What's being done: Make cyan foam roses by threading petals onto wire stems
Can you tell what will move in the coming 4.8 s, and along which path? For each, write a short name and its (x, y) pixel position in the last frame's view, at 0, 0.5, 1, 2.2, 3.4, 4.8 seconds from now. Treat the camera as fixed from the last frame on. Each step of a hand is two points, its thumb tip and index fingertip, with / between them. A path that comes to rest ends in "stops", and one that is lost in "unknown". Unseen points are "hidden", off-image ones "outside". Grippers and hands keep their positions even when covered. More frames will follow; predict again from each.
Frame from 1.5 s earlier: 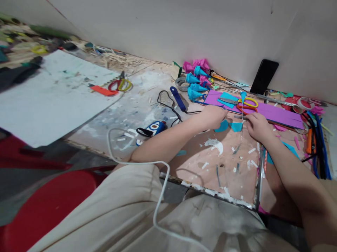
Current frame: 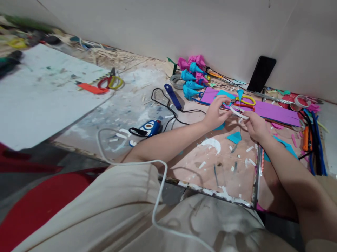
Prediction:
thin white tape roll: (238, 112) (241, 110) (242, 109) (242, 109) (250, 107) (245, 114)
left hand: (233, 111)/(231, 103) (234, 113)/(236, 103) (233, 113)/(230, 111) (233, 113)/(230, 105) (233, 115)/(232, 110) (235, 122)/(235, 121)
right hand: (246, 121)/(240, 117) (245, 119)/(239, 115) (247, 118)/(239, 116) (245, 117)/(238, 115) (244, 115)/(245, 118) (239, 121)/(235, 122)

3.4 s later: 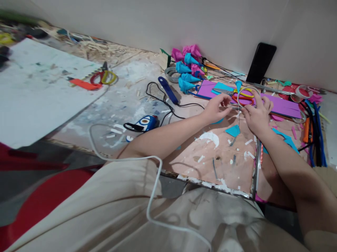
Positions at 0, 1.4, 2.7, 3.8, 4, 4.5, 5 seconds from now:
cyan foam petal: (233, 131) (233, 131) (233, 131) (234, 132) (235, 132) (224, 128) (225, 132)
thin white tape roll: (249, 99) (244, 107) (225, 111) stops
left hand: (231, 108)/(230, 103) (234, 115)/(233, 115) (231, 106)/(229, 91) (227, 130)/(232, 129) (227, 133)/(229, 132) (218, 126)/(218, 129) (225, 142)/(223, 140)
right hand: (243, 108)/(244, 111) (238, 114)/(234, 116) (228, 119)/(223, 118) (245, 105)/(246, 106) (243, 104)/(245, 106) (242, 107)/(244, 107) (237, 118)/(241, 115)

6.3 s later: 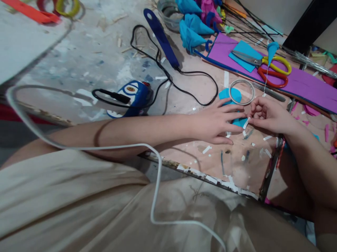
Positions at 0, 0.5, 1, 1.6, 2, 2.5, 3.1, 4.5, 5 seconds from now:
right hand: (245, 126)/(253, 113) (244, 126)/(252, 111) (246, 127)/(255, 111) (245, 125)/(255, 110) (244, 127)/(256, 111) (245, 127)/(256, 112) (245, 124)/(250, 117) (245, 116)/(249, 117) (250, 110)/(248, 109)

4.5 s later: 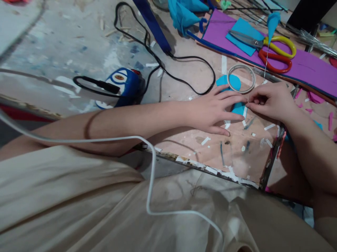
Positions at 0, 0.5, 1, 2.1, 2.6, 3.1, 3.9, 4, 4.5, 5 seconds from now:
cyan foam petal: (239, 109) (238, 110) (238, 111) (237, 111) (272, 67) (276, 63) stops
small white tape strip: (245, 111) (244, 112) (244, 112) (241, 118) (258, 96) (275, 73) (271, 71) (272, 70) stops
left hand: (229, 137)/(240, 121) (228, 138)/(241, 123) (231, 124)/(237, 111) (232, 113)/(236, 97) (275, 77)/(267, 50) (274, 70)/(271, 44) (270, 71)/(266, 47) (269, 70)/(263, 47) (273, 64)/(261, 43) (275, 62)/(262, 44)
right hand: (245, 105)/(249, 106) (250, 99)/(248, 98) (248, 98)/(244, 96) (238, 109)/(234, 96) (278, 65)/(283, 48) (275, 72)/(285, 55) (271, 72)/(284, 57) (271, 72)/(283, 57) (269, 75)/(282, 60) (271, 73)/(284, 59)

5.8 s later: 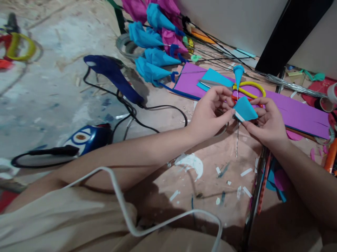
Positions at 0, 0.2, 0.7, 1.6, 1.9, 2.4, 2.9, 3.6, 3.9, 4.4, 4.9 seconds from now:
cyan foam petal: (245, 110) (246, 111) (244, 110) (242, 113) (243, 113) (242, 115) (241, 113) (241, 114) (242, 113) (246, 112) (257, 108)
small white tape strip: (239, 117) (240, 117) (240, 118) hidden hidden hidden hidden hidden hidden (240, 114) (236, 103)
left hand: (240, 112)/(231, 96) (240, 112)/(232, 98) (241, 115)/(233, 102) (238, 122)/(237, 122) (238, 120)/(239, 122) (240, 121)/(237, 124) (237, 119)/(237, 123) (238, 121)/(238, 124) (238, 120)/(238, 124) (236, 117)/(234, 120) (226, 101)/(226, 103)
right hand: (237, 123)/(250, 106) (237, 123)/(249, 106) (238, 122)/(249, 105) (238, 124)/(249, 107) (238, 124)/(250, 107) (238, 125)/(250, 108) (238, 125)/(249, 107) (235, 125)/(250, 107) (236, 124)/(249, 106) (240, 123)/(252, 104) (254, 124)/(263, 105)

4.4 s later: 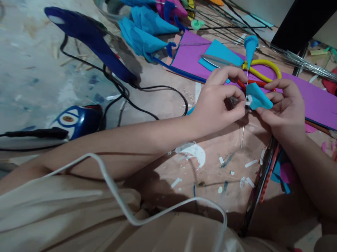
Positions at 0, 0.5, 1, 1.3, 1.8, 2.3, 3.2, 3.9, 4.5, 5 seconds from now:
cyan foam petal: (258, 97) (271, 93) (285, 104) (257, 115) (256, 110) (255, 117) (307, 86) hidden outside outside
cyan foam rosebud on wire stem: (251, 48) (251, 48) (251, 48) (251, 48) (251, 48) (251, 48) (260, 49) outside hidden hidden
small white tape strip: (249, 100) (246, 87) (247, 142) stops
left hand: (246, 103)/(242, 107) (236, 82)/(235, 85) (244, 112)/(252, 111) (259, 134)/(258, 113) (255, 109)/(249, 108) (254, 118)/(243, 118) (259, 64)/(246, 44) (287, 47)/(295, 9) (330, 54)/(330, 9) outside
right hand: (249, 110)/(265, 88) (265, 113)/(279, 90) (261, 109)/(277, 90) (250, 119)/(259, 100) (262, 107)/(256, 106) (249, 114)/(248, 109) (304, 93)/(313, 85) unknown

